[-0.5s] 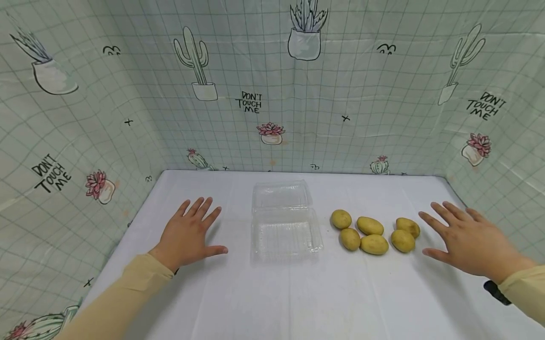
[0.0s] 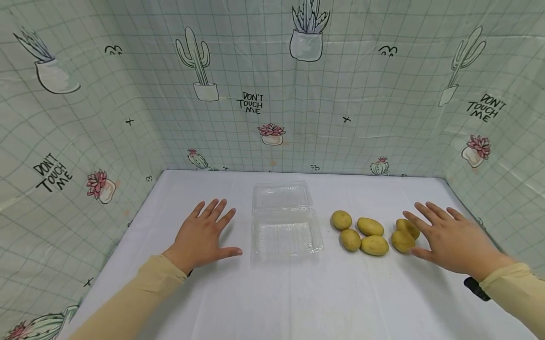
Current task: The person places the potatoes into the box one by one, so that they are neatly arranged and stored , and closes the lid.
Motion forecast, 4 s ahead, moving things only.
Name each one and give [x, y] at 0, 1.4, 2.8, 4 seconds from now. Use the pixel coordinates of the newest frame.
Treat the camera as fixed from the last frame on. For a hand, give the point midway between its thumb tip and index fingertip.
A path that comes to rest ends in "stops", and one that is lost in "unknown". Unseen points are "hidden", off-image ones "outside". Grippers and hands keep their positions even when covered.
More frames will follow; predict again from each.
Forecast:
left hand: [240, 230] [267, 234] [266, 237] unknown
right hand: [407, 233] [365, 231] [350, 237] [346, 238]

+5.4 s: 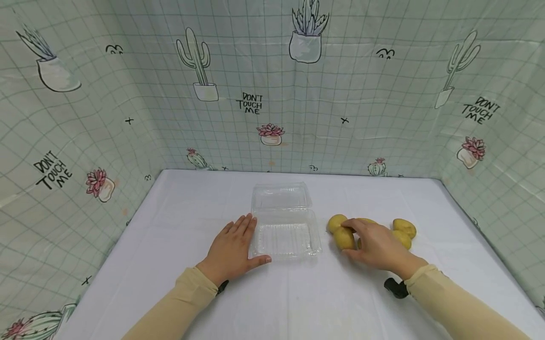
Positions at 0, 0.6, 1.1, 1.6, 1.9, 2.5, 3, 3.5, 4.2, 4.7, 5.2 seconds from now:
small round yellow potato: [344, 238] [303, 228] [284, 233] [282, 236] [281, 235] [274, 232] [270, 230] stops
right hand: [344, 237] [304, 229] [285, 234] [283, 237] [281, 235] [275, 232] [271, 229] [267, 228] [268, 228] [271, 229] [278, 228]

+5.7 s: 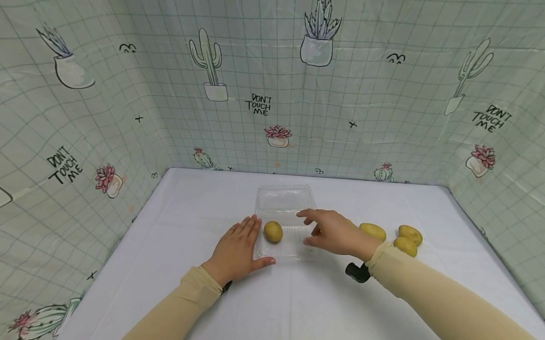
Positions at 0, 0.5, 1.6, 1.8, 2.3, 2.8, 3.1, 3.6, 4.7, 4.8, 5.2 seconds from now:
oval yellow potato: [376, 250] [376, 250] [376, 250] [376, 250] [375, 250] [376, 254] [375, 255] [373, 257] [347, 233] [342, 231] [319, 228]
right hand: [302, 227] [331, 234] [372, 244] [373, 246] [376, 250] [375, 253] [371, 254] [365, 256] [345, 235] [337, 233] [315, 230]

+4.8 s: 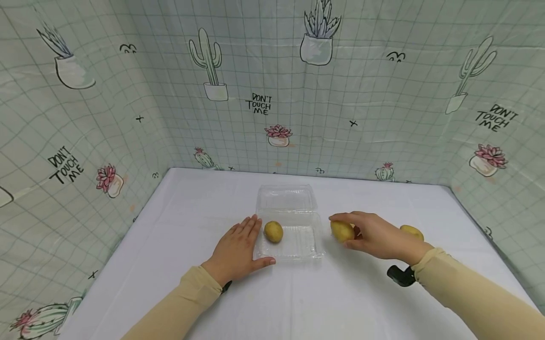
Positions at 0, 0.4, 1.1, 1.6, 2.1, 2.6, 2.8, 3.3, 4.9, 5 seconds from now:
oval yellow potato: [343, 230] [319, 228] [302, 230] [297, 231] [293, 232] [294, 233] [294, 233] [289, 234] stops
right hand: [338, 232] [315, 229] [298, 230] [293, 230] [290, 233] [295, 231] [294, 231] stops

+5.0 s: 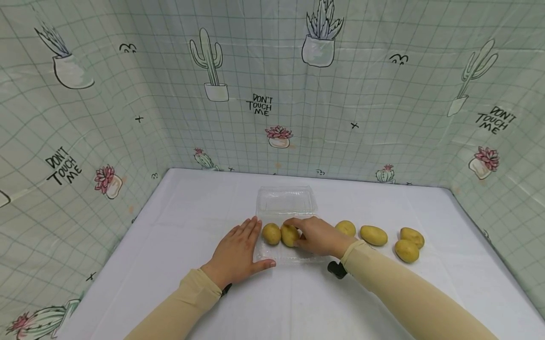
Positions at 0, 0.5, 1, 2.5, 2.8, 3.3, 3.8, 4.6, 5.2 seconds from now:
right hand: [291, 234] [293, 232] [317, 224] [371, 234] [372, 235] [370, 235] stops

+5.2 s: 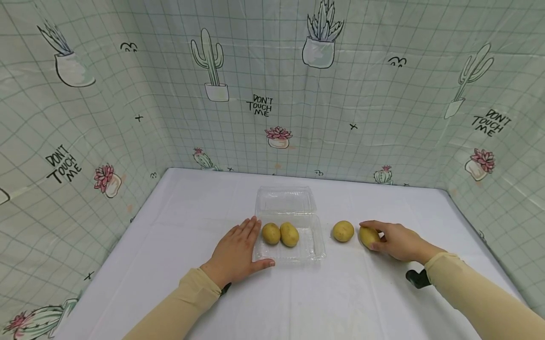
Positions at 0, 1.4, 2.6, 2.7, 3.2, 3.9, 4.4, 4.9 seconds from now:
long yellow potato: [370, 237] [373, 235] [323, 222] [319, 222] [310, 225] [305, 228] stops
right hand: [364, 235] [369, 231] [321, 223] [317, 222] [306, 224] [301, 227] stops

